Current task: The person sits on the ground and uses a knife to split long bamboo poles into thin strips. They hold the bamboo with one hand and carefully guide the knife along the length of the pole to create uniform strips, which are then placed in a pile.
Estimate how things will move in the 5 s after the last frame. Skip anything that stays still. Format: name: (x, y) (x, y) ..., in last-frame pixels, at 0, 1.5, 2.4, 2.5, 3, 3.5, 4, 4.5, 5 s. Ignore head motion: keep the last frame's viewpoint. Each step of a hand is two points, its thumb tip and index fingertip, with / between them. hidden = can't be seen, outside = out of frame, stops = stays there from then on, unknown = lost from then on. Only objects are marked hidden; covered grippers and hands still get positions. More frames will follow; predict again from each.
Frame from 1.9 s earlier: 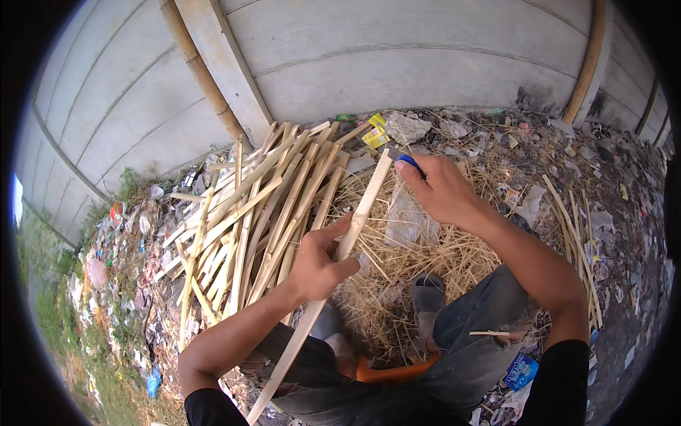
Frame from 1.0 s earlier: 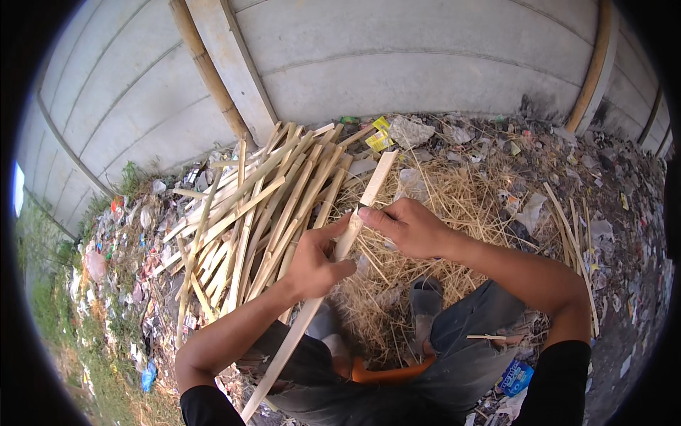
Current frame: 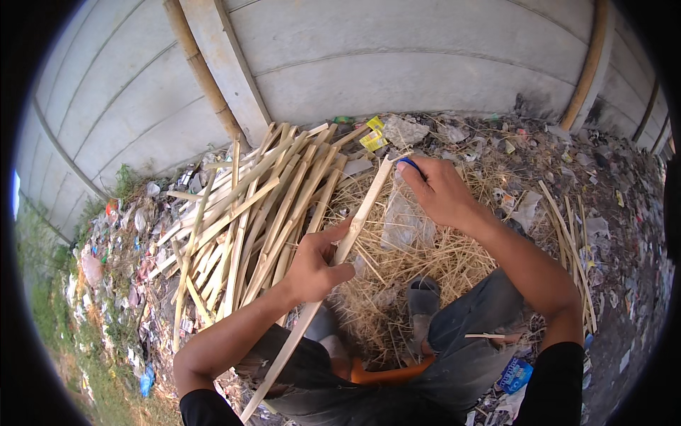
blue-handled utility knife: (410, 164) (400, 176) (399, 185) (397, 180) (407, 215) (399, 199) (403, 170) (375, 207) (390, 226)
right hand: (400, 167)/(413, 184) (389, 175)/(404, 196) (389, 186)/(404, 203) (390, 182)/(403, 201) (386, 194)/(408, 226) (379, 203)/(406, 221) (402, 169)/(417, 195) (378, 202)/(393, 219) (369, 213)/(392, 239)

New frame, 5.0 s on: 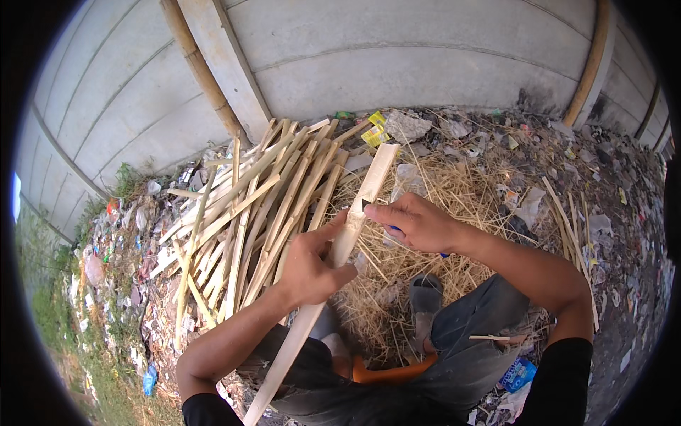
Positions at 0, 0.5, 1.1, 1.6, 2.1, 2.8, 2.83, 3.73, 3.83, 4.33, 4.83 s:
long pale bamboo strip: (311, 310) (312, 307) (310, 304) (306, 309) (300, 313) (300, 312) (297, 312) (301, 314) (298, 320) (297, 318) (292, 325)
blue-handled utility knife: (392, 225) (381, 227) (386, 208) (378, 223) (415, 152) (369, 227) (378, 201) (380, 213) (367, 239) (376, 213) (411, 148)
left hand: (349, 268)/(337, 218) (351, 265)/(336, 212) (350, 259)/(341, 211) (345, 269)/(338, 219) (337, 281)/(329, 235) (334, 277)/(350, 231) (334, 277)/(347, 230) (336, 275)/(324, 217) (335, 274)/(323, 216) (333, 272)/(320, 213) (329, 278)/(318, 219)
right hand: (369, 212)/(394, 238) (358, 236)/(390, 251) (380, 216)/(397, 218) (372, 235)/(394, 229) (406, 157)/(421, 160) (369, 224)/(384, 220) (376, 208)/(390, 209) (372, 229)/(395, 224) (368, 234)/(392, 228) (368, 224)/(389, 215) (399, 168)/(418, 170)

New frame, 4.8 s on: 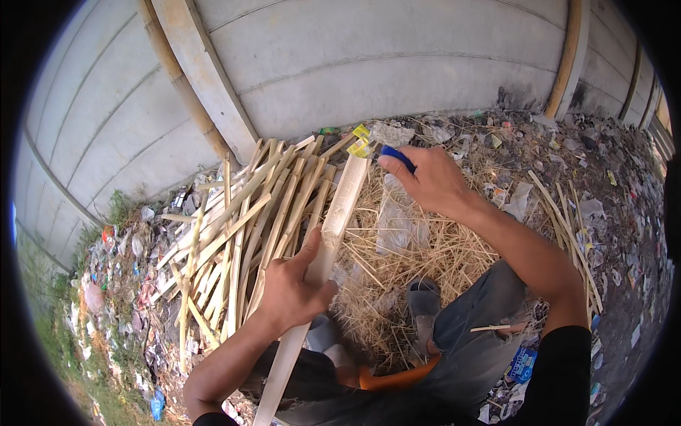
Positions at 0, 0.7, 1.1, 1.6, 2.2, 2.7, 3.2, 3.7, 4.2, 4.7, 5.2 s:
long pale bamboo strip: (295, 333) (295, 333) (292, 333) (291, 347) (298, 342) (297, 340) (296, 333) (297, 326) (298, 329) (294, 352) (294, 339)
blue-handled utility knife: (395, 155) (363, 236) (387, 169) (434, 143) (408, 172) (398, 175) (385, 177) (371, 218) (365, 212) (431, 127) (396, 164)
left hand: (327, 286)/(312, 231) (324, 281)/(311, 228) (323, 282)/(312, 228) (331, 295)/(322, 240) (334, 288)/(326, 234) (333, 284)/(328, 233) (332, 274)/(322, 221) (326, 273)/(311, 220) (328, 277)/(315, 223) (330, 300)/(320, 243) (328, 289)/(318, 236)
right hand: (384, 176)/(403, 176) (365, 221)/(388, 216) (369, 194)/(392, 197) (426, 136)/(442, 161) (395, 172)/(411, 187) (389, 176)/(405, 193) (375, 183)/(391, 202) (366, 222)/(390, 229) (356, 225)/(377, 223) (412, 131)/(423, 150) (382, 183)/(400, 196)

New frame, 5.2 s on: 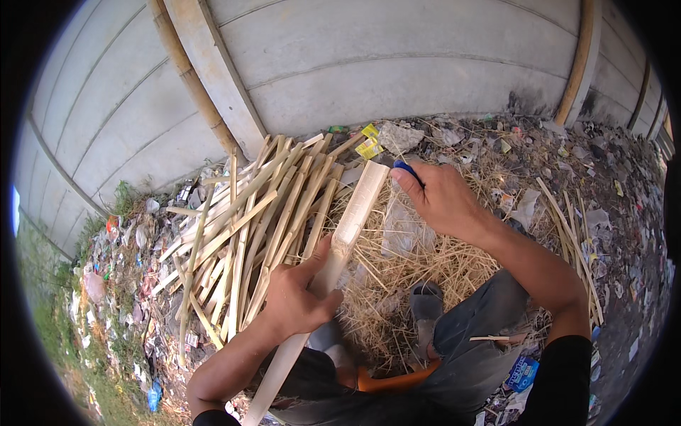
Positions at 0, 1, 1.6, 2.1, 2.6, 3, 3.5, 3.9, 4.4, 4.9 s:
long pale bamboo strip: (295, 342) (289, 350) (292, 341) (295, 333) (300, 334) (308, 342) (299, 346) (298, 359) (300, 354) (297, 345)
blue-handled utility knife: (405, 169) (392, 180) (385, 220) (393, 179) (439, 144) (423, 174) (384, 226) (449, 144) (420, 176) (389, 208)
left hand: (331, 293)/(323, 239) (328, 290)/(325, 237) (328, 295)/(318, 237) (328, 295)/(332, 249) (340, 295)/(330, 246) (359, 294)/(335, 245) (346, 285)/(328, 239) (349, 304)/(336, 259) (351, 293)/(336, 249) (341, 284)/(329, 239)
right hand: (390, 188)/(407, 202) (378, 204)/(395, 213) (378, 224)/(401, 225) (371, 215)/(392, 219) (425, 153)/(428, 177) (394, 192)/(408, 197) (380, 228)/(402, 233) (443, 139)/(451, 164) (400, 182)/(413, 198) (379, 221)/(400, 223)

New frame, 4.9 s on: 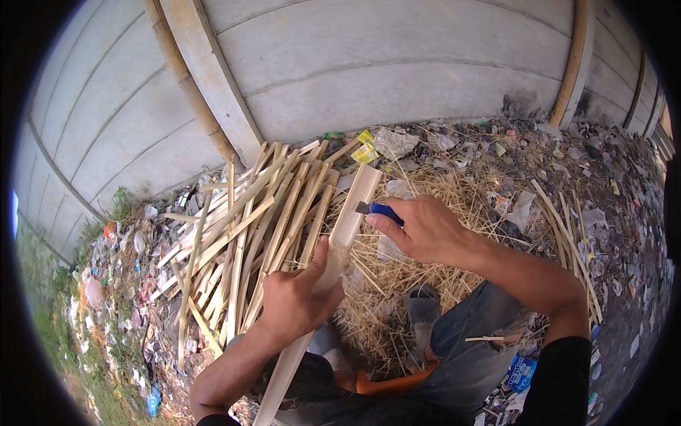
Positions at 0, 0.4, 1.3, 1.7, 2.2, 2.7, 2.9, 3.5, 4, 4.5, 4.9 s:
long pale bamboo strip: (295, 346) (291, 350) (291, 350) (296, 352) (296, 366) (304, 345) (305, 340) (309, 336) (301, 335) (305, 350) (301, 361)
blue-handled utility knife: (382, 211) (372, 229) (383, 207) (428, 172) (385, 199) (396, 186) (377, 232) (392, 153) (371, 196) (371, 195) (375, 215)
left hand: (336, 286)/(323, 241) (329, 287)/(314, 244) (335, 291)/(324, 242) (341, 292)/(324, 247) (362, 297)/(343, 248) (350, 274)/(353, 259) (349, 265)/(349, 264) (345, 259)/(342, 255) (323, 248)/(332, 247) (341, 265)/(328, 239) (343, 274)/(331, 247)
right hand: (372, 223)/(393, 225) (371, 219)/(392, 218) (379, 212)/(400, 218) (406, 173)/(418, 188) (361, 216)/(381, 200) (382, 197)/(397, 190) (381, 247)/(395, 242) (401, 172)/(411, 176) (370, 201)/(389, 205) (355, 214)/(382, 221) (363, 219)/(390, 224)

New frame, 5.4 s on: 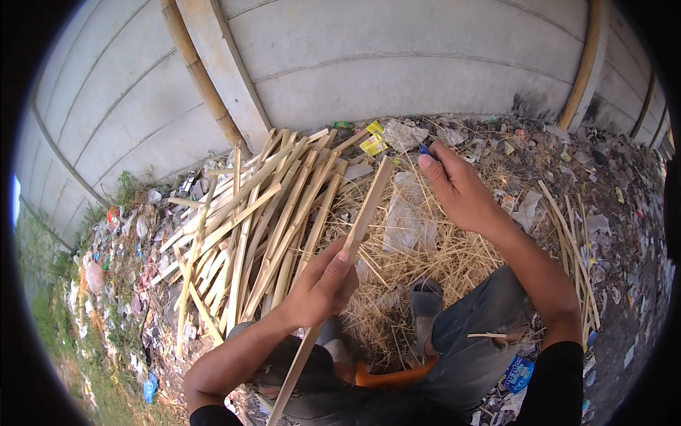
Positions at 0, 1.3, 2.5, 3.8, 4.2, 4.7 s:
long pale bamboo strip: (312, 334) (314, 317) (312, 321) (318, 320) (313, 322) (316, 312)
blue-handled utility knife: (426, 151) (379, 215) (368, 218) (371, 213) (361, 225) (371, 194)
left hand: (345, 252)/(363, 246) (338, 233)/(364, 234) (341, 237)/(357, 234) stops
right hand: (424, 159)/(430, 174) (370, 204)/(390, 200) (351, 228)/(375, 228) (368, 207)/(381, 216) (349, 235)/(375, 241) (372, 197)/(383, 221)

